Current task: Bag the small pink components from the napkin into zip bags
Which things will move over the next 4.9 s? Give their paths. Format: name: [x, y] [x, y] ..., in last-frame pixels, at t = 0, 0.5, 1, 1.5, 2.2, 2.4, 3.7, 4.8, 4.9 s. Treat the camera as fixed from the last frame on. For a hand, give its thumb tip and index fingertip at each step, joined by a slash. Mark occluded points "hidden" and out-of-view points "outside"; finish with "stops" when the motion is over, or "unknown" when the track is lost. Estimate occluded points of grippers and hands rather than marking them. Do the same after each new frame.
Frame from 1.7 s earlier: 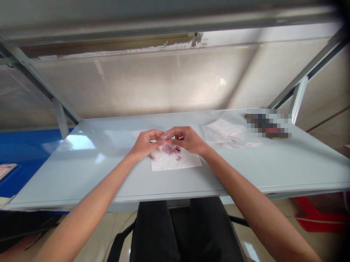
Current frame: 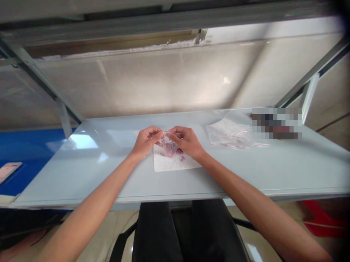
clear zip bag with red seal: [167, 146] [163, 143] [163, 145] [163, 144] [164, 145] [163, 145] [159, 143] stops
left hand: [164, 134]/[163, 136] [163, 134]/[161, 136] [166, 137]/[164, 138] [165, 135]/[162, 136] [166, 138]/[165, 138] [166, 137]/[165, 137] [159, 130]/[157, 133] [164, 134]/[164, 135] [162, 132]/[161, 132]
right hand: [166, 135]/[167, 139] [168, 135]/[170, 138] [166, 136]/[167, 140] [169, 133]/[171, 139] [167, 135]/[169, 139] [167, 135]/[169, 140] [169, 134]/[172, 139] [167, 136]/[169, 136] [171, 132]/[173, 128]

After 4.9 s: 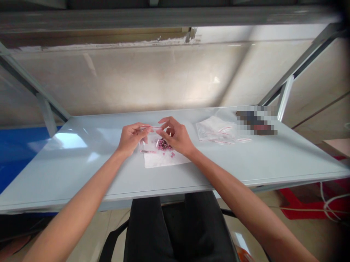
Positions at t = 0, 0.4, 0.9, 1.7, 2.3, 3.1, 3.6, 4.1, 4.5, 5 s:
clear zip bag with red seal: [149, 140] [128, 135] [128, 137] hidden hidden [122, 134] stops
clear zip bag with red seal: hidden hidden [200, 133] [152, 130] [144, 134] [142, 136] [146, 137] [144, 136] [147, 135] [150, 137]
left hand: [151, 129]/[151, 128] [129, 122]/[131, 128] [129, 128]/[125, 119] [153, 130]/[149, 128] [150, 130]/[148, 127] [150, 129]/[151, 131] [152, 131]/[153, 130] [152, 127]/[152, 128] [154, 128]/[152, 121] [157, 134]/[157, 122]
right hand: [160, 128]/[162, 125] [196, 128]/[197, 117] [199, 128]/[192, 121] [160, 131]/[160, 120] [163, 130]/[160, 127] [165, 137]/[163, 138] [159, 132]/[157, 133] [155, 138]/[152, 138] [154, 133]/[151, 133] [163, 140]/[152, 127]

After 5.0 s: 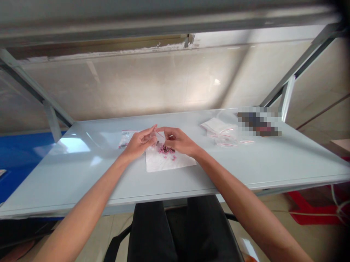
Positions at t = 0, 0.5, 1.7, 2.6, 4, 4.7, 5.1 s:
clear zip bag with red seal: [151, 142] [147, 137] [151, 143] [152, 148] [153, 149] [153, 148] [155, 150]
left hand: [158, 139]/[158, 126] [151, 130]/[153, 129] [155, 137]/[158, 138] [156, 142]/[158, 140] [157, 143]/[158, 138] [157, 141]/[156, 137] [159, 144]/[159, 140]
right hand: [165, 144]/[153, 132] [173, 142]/[167, 142] [170, 137]/[167, 135] [161, 135]/[160, 135] [169, 143]/[167, 143] [170, 147]/[166, 149] [164, 140]/[161, 137]

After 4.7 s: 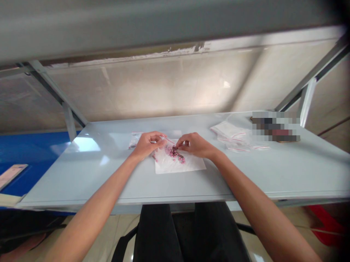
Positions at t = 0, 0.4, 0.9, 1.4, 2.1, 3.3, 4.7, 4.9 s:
right hand: [180, 149]/[176, 150] [175, 141]/[172, 138] [185, 160]/[185, 158] [184, 157]/[182, 157] [170, 139]/[170, 145] [167, 139]/[168, 144] stops

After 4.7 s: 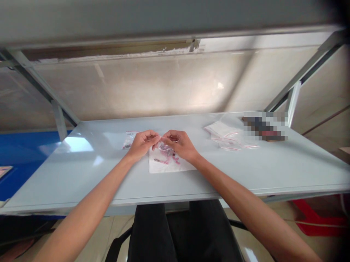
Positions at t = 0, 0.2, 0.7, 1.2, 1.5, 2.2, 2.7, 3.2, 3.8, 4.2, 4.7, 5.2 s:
clear zip bag with red seal: [162, 151] [160, 149] [161, 149] [159, 147] [156, 147] [156, 148] [156, 149] [153, 151] [143, 142] [131, 146] [134, 145] [126, 140]
clear zip bag with red seal: hidden hidden hidden hidden hidden hidden hidden hidden hidden hidden [207, 127] [161, 130]
left hand: [162, 138]/[159, 142] [161, 136]/[157, 142] [161, 136]/[158, 141] [161, 136]/[159, 140] [160, 137]/[158, 140] [160, 139]/[158, 141] [157, 139]/[157, 140] [156, 138]/[155, 144] [139, 129]/[144, 127] [134, 130]/[134, 134] [134, 131]/[135, 130] [163, 141]/[160, 131]
right hand: [161, 138]/[164, 144] [161, 137]/[164, 143] [162, 137]/[166, 142] [163, 136]/[165, 142] [163, 137]/[165, 144] [164, 138]/[166, 146] [162, 140]/[164, 147] [158, 141]/[160, 148] [170, 131]/[168, 132] [209, 131]/[209, 117] [205, 120]/[199, 118] [170, 128]/[170, 129]

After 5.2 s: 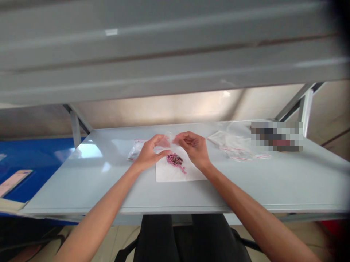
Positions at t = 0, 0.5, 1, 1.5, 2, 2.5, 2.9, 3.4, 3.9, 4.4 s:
clear zip bag with red seal: [169, 140] [147, 141] [151, 143] [153, 142] [164, 151] [164, 150] [164, 152] stops
left hand: [171, 151]/[168, 141] [153, 138]/[151, 133] [153, 140]/[156, 141] [153, 139]/[153, 130] [169, 148]/[170, 136] [164, 140]/[167, 140] [165, 143]/[167, 139] [169, 147]/[171, 143] [166, 145]/[169, 147] [167, 145]/[171, 143]
right hand: [178, 138]/[177, 139] [183, 143]/[182, 145] [183, 157]/[182, 158] [181, 151]/[178, 151] [174, 144]/[173, 144] [181, 146]/[178, 147] [188, 172]/[186, 168] [184, 152]/[182, 152] [186, 159]/[186, 160] [185, 164]/[185, 165]

